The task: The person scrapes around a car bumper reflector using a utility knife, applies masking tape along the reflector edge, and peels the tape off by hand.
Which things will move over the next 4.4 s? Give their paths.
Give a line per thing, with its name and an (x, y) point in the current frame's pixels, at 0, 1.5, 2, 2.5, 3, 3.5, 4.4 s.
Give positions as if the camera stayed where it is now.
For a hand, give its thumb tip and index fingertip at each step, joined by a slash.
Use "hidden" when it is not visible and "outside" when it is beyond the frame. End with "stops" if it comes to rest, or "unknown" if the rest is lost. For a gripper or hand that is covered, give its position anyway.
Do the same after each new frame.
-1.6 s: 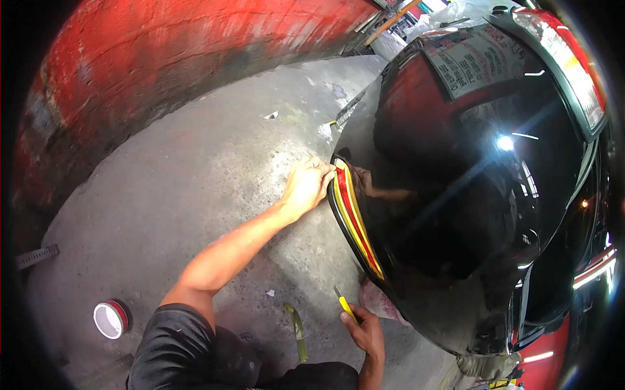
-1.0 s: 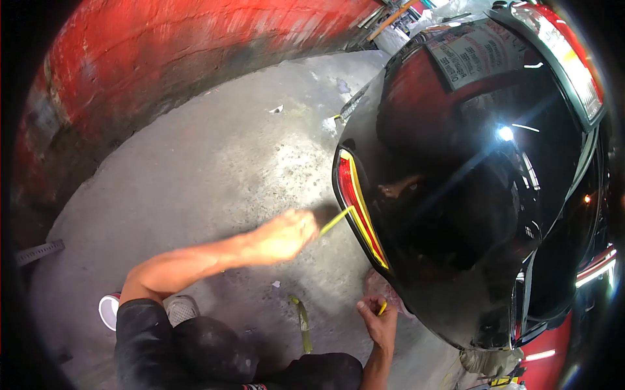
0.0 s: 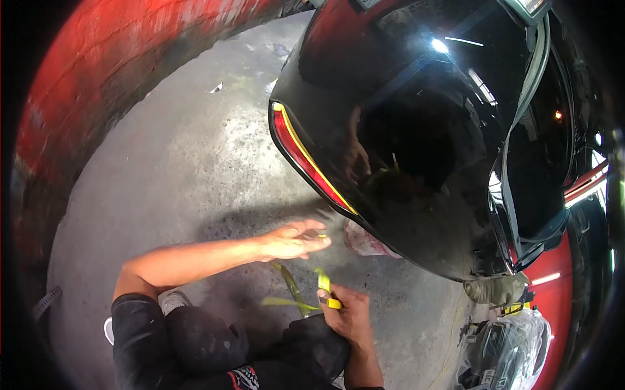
yellow utility knife: (333, 303) (317, 267) (322, 265) stops
yellow masking tape strip: (320, 289) (225, 103) (228, 124) (225, 115) (230, 118) (225, 105) (226, 110)
left hand: (325, 240)/(323, 232) (263, 119)/(271, 106) (268, 119)/(269, 109) stops
right hand: (322, 293)/(324, 288) (319, 280)/(318, 272) (322, 275)/(323, 270) stops

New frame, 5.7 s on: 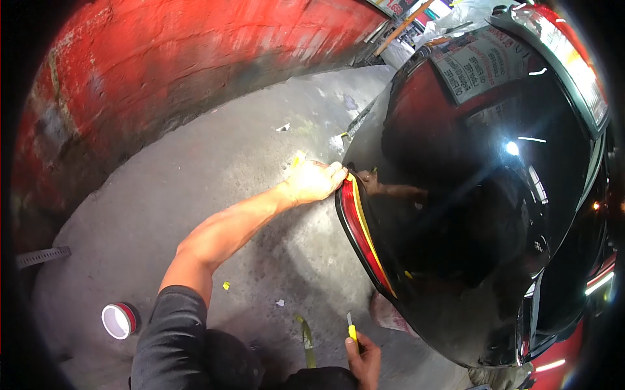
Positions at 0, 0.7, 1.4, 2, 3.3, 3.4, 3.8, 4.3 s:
yellow utility knife: (353, 332) (353, 333) (350, 333) (336, 277) (340, 200) (340, 201) (342, 201) (339, 274)
yellow masking tape strip: (296, 160) (309, 226) (335, 221) (292, 226) hidden hidden hidden hidden
left hand: (340, 184)/(340, 175) (343, 178)/(341, 185) (346, 177)/(344, 182) (299, 188)/(300, 185) (333, 186)/(334, 178) (336, 185)/(338, 179) (340, 181)/(339, 179) (348, 187)/(348, 179)
right hand: (349, 341)/(350, 336) (350, 341)/(353, 333) (349, 341)/(349, 335) (331, 289)/(335, 277) (332, 209)/(332, 206) (332, 210)/(332, 209) (333, 210)/(335, 211) (335, 287)/(338, 287)

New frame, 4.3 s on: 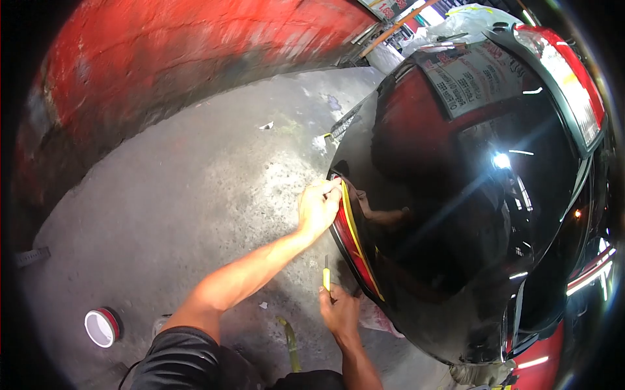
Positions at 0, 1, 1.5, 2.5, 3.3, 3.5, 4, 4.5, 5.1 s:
yellow utility knife: (326, 278) (330, 283) (332, 317) (366, 344) (377, 378) (358, 385) outside (443, 389) outside
yellow masking tape strip: hidden hidden (269, 300) (307, 358) (369, 359) (368, 362) (385, 389) outside outside
narrow yellow masking tape strip: (353, 232) (354, 235) (325, 268) hidden hidden hidden hidden hidden hidden
left hand: (337, 190)/(337, 182) (343, 186)/(342, 182) (290, 274)/(283, 284) (307, 379)/(293, 365) (357, 361)/(365, 340) (359, 367)/(366, 338) outside/(380, 359) outside outside
right hand: (322, 290)/(325, 290) (326, 295)/(327, 294) (331, 327)/(336, 327) (359, 337)/(343, 316) (369, 373)/(365, 366) (346, 383)/(354, 370) outside outside outside

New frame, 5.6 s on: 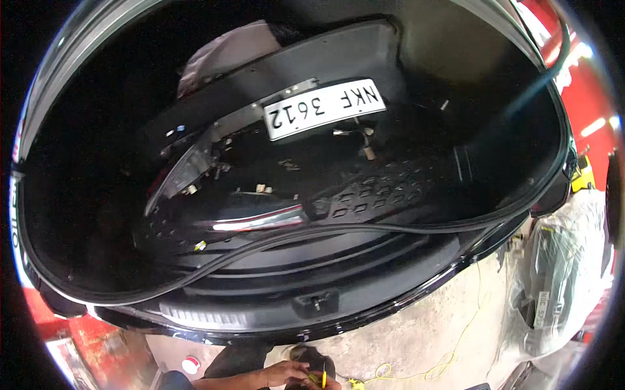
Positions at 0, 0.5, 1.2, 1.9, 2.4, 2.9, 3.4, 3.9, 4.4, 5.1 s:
yellow utility knife: (324, 379) (375, 358) (397, 350) (390, 355) (407, 355) (398, 371) (397, 379) (439, 353) (445, 341) (445, 314)
yellow masking tape strip: (312, 377) (358, 360) (376, 360) (378, 371) (337, 352) (344, 383) outside (441, 371) (443, 360) (376, 333)
left hand: (303, 374)/(308, 372) (355, 357)/(351, 350) (334, 355)/(346, 344) (375, 365)/(376, 367) (346, 358)/(336, 355) (360, 376)/(361, 365) (351, 382)/(352, 383) (429, 358)/(435, 349) (426, 356)/(428, 351) (392, 341)/(386, 341)
right hand: (303, 376)/(310, 367) (357, 360)/(360, 352) (384, 362)/(382, 360) (374, 370)/(381, 356) (397, 364)/(400, 358) (389, 377)/(389, 374) (390, 387)/(390, 381) (434, 364)/(430, 359) (442, 352)/(438, 344) (440, 319)/(442, 317)

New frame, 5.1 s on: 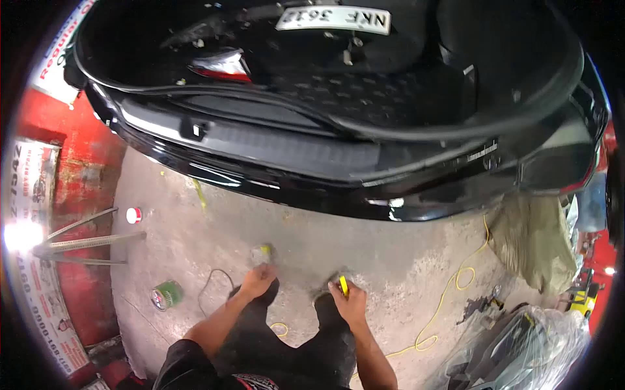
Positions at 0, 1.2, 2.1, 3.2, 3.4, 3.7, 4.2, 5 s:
yellow utility knife: (344, 285) (363, 239) (332, 226) (340, 231) (343, 230) (344, 223) (384, 220) (388, 214)
small yellow tape scrap: hidden hidden hidden (405, 219) (393, 220) (376, 220) (347, 221) (347, 221)
left hand: (274, 274)/(271, 271) (344, 236)/(348, 226) (336, 232)/(329, 229) (341, 237)/(337, 234) (344, 238)/(341, 233) (347, 229)/(344, 229) (338, 243)/(341, 232) (355, 230)/(364, 208)
right hand: (332, 284)/(338, 287) (361, 250)/(360, 240) (373, 217)/(378, 215) (402, 238)/(403, 235) (384, 235)/(388, 230) (357, 235)/(358, 228) (388, 227)/(388, 221) (395, 221)/(393, 214)

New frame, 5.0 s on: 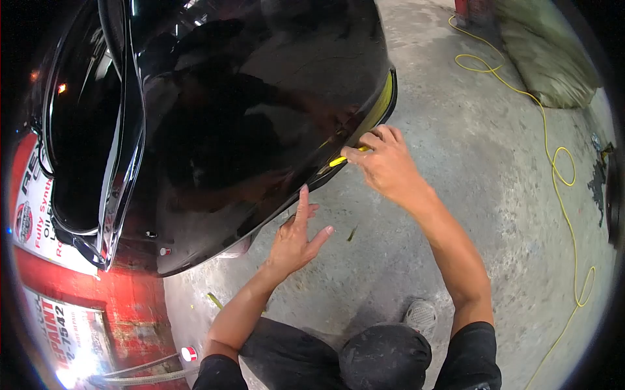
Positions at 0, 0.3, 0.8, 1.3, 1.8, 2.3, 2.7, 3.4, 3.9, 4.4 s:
yellow utility knife: (340, 161) (337, 164) (337, 164) (338, 169) (328, 229) (315, 255) (319, 252) (322, 246) (327, 247) (320, 248)
yellow masking tape strip: (359, 135) (359, 135) (359, 135) (359, 135) (359, 135) (359, 135) (346, 149) (342, 176) (328, 175) (395, 164)
left hand: (329, 232)/(300, 187) (333, 230)/(303, 186) (332, 228)/(305, 184) (315, 213)/(307, 198) (329, 236)/(330, 216) (325, 258)/(331, 245) (327, 259)/(333, 244) (330, 251)/(334, 238) stops
right hand: (365, 162)/(346, 154) (362, 167)/(344, 157) (361, 168)/(343, 157) (358, 175)/(338, 166) (348, 238)/(336, 226) (315, 183)/(315, 193) (313, 178)/(313, 187) (353, 185)/(352, 192) (336, 181)/(344, 176) (414, 189)/(415, 190)

